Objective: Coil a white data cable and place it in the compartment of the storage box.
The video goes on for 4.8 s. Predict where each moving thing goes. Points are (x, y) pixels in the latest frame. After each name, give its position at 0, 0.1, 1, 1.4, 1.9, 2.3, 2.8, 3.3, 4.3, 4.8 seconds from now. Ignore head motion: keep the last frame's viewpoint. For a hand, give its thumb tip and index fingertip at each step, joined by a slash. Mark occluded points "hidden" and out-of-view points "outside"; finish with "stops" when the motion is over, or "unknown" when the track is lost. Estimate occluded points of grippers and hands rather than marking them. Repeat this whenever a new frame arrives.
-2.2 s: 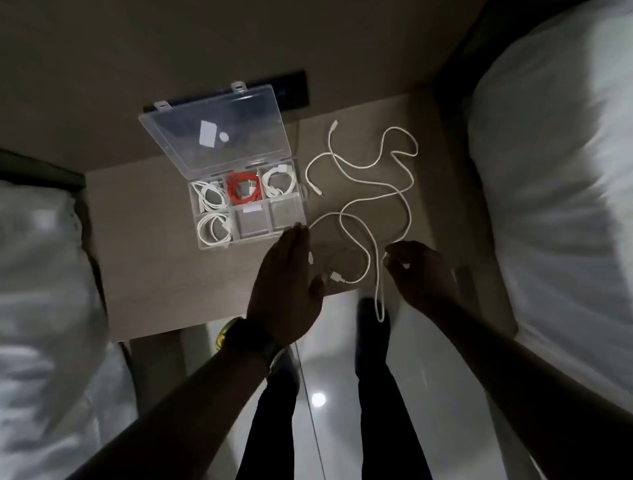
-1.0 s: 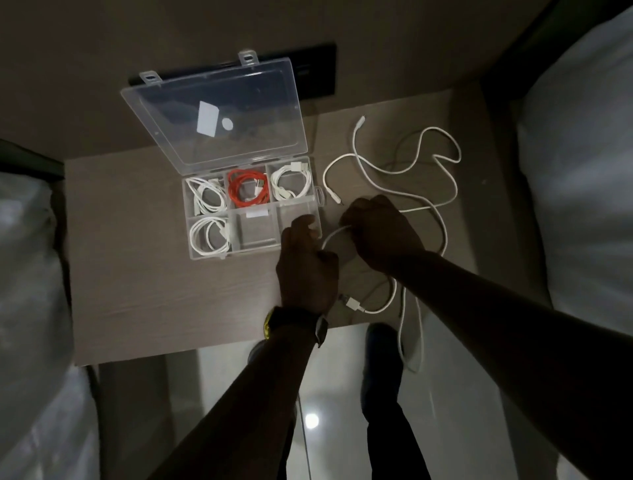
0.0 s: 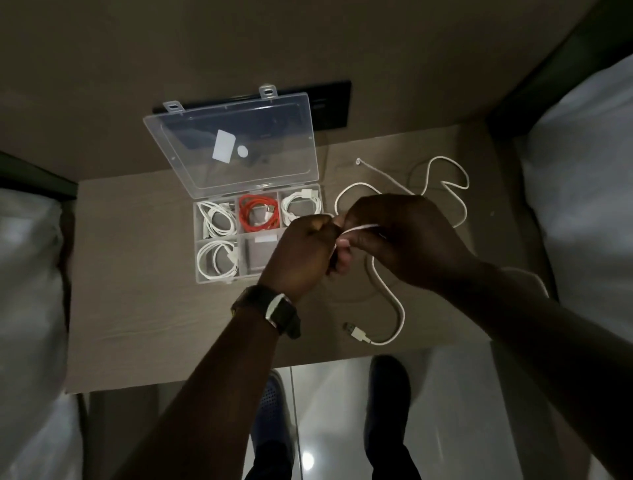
white data cable: (361, 228) (353, 224) (330, 240) (329, 206) (300, 190) (296, 207) (317, 232) (334, 240) (283, 271) (247, 247)
left hand: (339, 216)/(346, 249) (339, 205)/(346, 245) (323, 194)/(333, 216) (330, 192)/(340, 230) (312, 196)/(325, 212) (261, 181)/(269, 198) (331, 211)/(334, 246) (303, 200)/(305, 237) (271, 260)/(286, 255) (246, 242)/(244, 228)
right hand: (342, 232)/(345, 234) (340, 229)/(340, 228) (328, 246)/(321, 242) (377, 184)/(352, 176) (328, 249)/(318, 250) (332, 191)/(326, 208) (338, 226)/(338, 230) (331, 245)/(316, 225) (307, 274)/(301, 265) (269, 242)/(266, 228)

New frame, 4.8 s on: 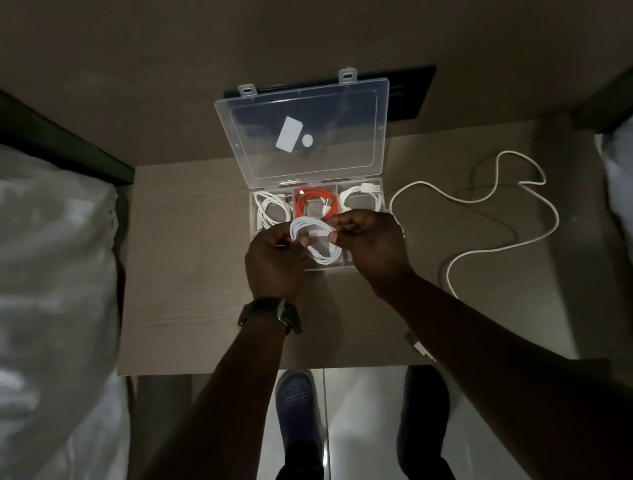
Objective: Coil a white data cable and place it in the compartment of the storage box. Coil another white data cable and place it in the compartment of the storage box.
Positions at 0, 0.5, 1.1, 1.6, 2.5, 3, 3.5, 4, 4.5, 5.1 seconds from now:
white data cable: (316, 240) (312, 249) (310, 244) (316, 247) (328, 247) (335, 247) stops
white data cable: (537, 195) (537, 195) (537, 195) (537, 195) (537, 194) (559, 210) (561, 242) (550, 308) (378, 284) (361, 229)
left hand: (305, 236)/(303, 221) (321, 261)/(299, 221) (324, 265)/(304, 236) (329, 272)/(304, 234) (367, 251)/(337, 217) (416, 226)/(423, 243) (383, 187)/(402, 168) (418, 228)/(444, 257) (357, 210)/(373, 216) (328, 195)/(341, 187)
right hand: (331, 237)/(328, 222) (336, 242)/(330, 235) (332, 254)/(335, 245) (323, 270)/(340, 237) (422, 202)/(416, 187) (430, 209)/(416, 198) (405, 271)/(395, 257) (432, 216)/(422, 204) (392, 299)/(387, 308) (389, 289)/(378, 288)

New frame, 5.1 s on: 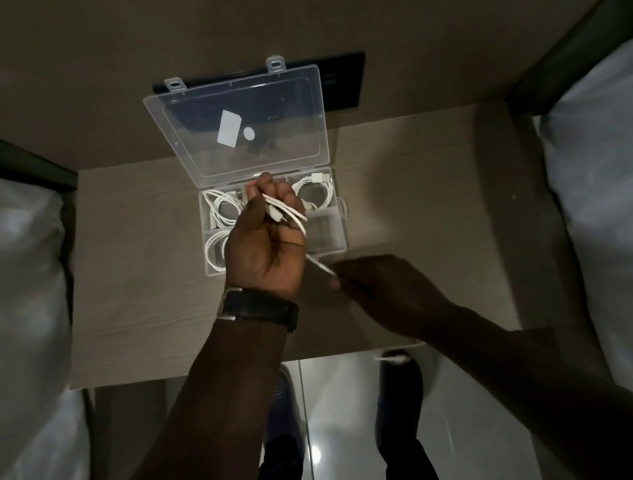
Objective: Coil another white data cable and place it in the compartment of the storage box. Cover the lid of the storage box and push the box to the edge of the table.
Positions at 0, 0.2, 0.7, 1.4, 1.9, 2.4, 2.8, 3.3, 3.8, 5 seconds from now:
white data cable: (293, 218) (334, 253) (311, 221) (343, 222) (328, 230) (330, 230) (322, 226) (315, 231) (310, 229) (310, 248)
left hand: (263, 186)/(271, 177) (324, 221)/(336, 240) (282, 183)/(288, 180) (306, 184)/(315, 214) (301, 196)/(322, 222) (311, 230)/(321, 229) (306, 223)/(306, 219) (296, 233)/(297, 225) (311, 233)/(302, 213) (189, 200)/(177, 172)
right hand: (333, 276)/(326, 277) (346, 261)/(344, 261) (336, 253)/(332, 261) (349, 221)/(340, 215) (353, 237)/(343, 236) (348, 216)/(346, 218) (338, 218)/(340, 213) (333, 228)/(331, 213) (324, 241)/(338, 227) (346, 109)/(318, 132)

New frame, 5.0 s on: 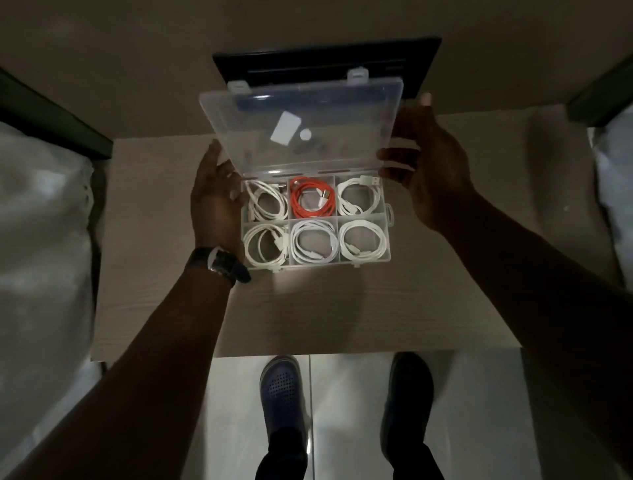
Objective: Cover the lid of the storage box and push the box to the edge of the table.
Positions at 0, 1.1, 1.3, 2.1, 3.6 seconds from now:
clear plastic storage box: (314, 217) (324, 227) (324, 227) (327, 214) (323, 156)
left hand: (234, 179)/(225, 149) (296, 291)/(273, 224) (295, 283)/(273, 225) (292, 266)/(275, 219) (256, 191)/(255, 168)
right hand: (418, 97)/(381, 119) (366, 279)/(386, 203) (362, 287)/(386, 202) (360, 265)/(386, 200) (389, 191)/(395, 161)

